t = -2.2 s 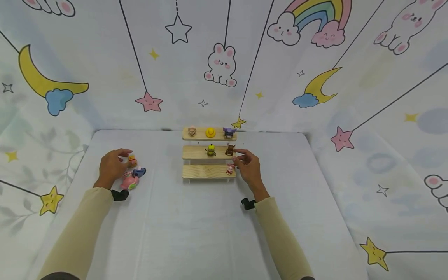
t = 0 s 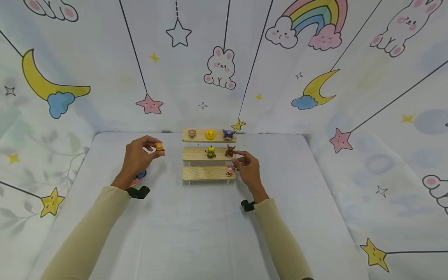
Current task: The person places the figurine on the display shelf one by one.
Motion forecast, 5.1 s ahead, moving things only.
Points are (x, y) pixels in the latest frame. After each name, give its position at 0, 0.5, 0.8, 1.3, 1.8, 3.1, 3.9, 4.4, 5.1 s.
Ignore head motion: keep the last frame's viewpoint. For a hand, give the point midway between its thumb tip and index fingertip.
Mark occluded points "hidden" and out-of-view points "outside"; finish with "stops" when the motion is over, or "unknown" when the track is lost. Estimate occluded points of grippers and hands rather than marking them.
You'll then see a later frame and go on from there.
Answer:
yellow bear figurine in red shirt: (160, 149) (174, 149) (181, 149) (188, 150) (190, 151) stops
left hand: (162, 147) (177, 148) (184, 149) (191, 150) (193, 149) (196, 149) (177, 152) (157, 155) (133, 173)

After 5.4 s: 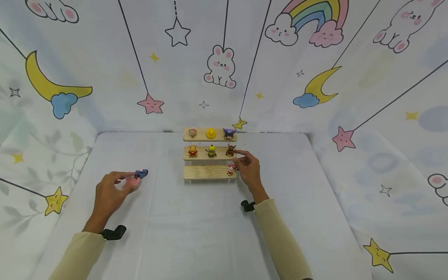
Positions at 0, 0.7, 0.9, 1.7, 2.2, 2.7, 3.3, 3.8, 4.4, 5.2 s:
pink figurine with green and white top: (134, 182) (132, 184) (132, 184) (131, 178) (128, 172) (128, 171) (127, 171) (125, 168) (128, 162) (145, 159)
left hand: (136, 180) (135, 186) (135, 186) (131, 177) (126, 168) (127, 167) (128, 170) (125, 167) (128, 160) (144, 156)

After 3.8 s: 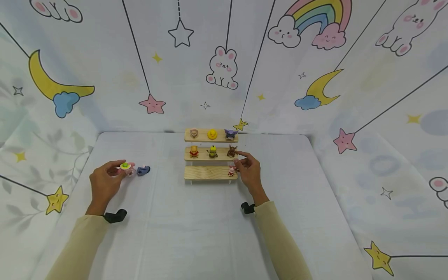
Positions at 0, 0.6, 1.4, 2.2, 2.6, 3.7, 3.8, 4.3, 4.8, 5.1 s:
pink figurine with green and white top: (127, 168) (130, 162) (146, 159) (168, 160) (179, 161) (201, 167) (202, 167) (206, 167) (211, 168) (212, 169)
left hand: (126, 166) (129, 160) (146, 156) (169, 157) (180, 158) (203, 164) (204, 165) (208, 165) (213, 166) (214, 166)

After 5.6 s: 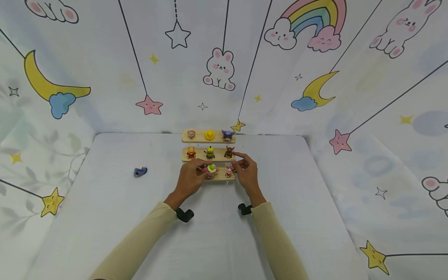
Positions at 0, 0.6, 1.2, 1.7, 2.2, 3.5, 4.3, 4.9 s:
left hand: (213, 168) (213, 170) (205, 169) (199, 169) (190, 169) (161, 166) (143, 162) (139, 163)

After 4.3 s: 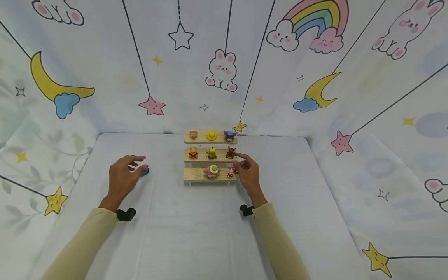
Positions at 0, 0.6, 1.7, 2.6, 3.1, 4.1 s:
dark blue figurine: (144, 172) (144, 172) (144, 171) (151, 170) (157, 168) (168, 166)
left hand: (145, 162) (141, 163) (144, 170) (153, 170) (161, 169) (171, 167)

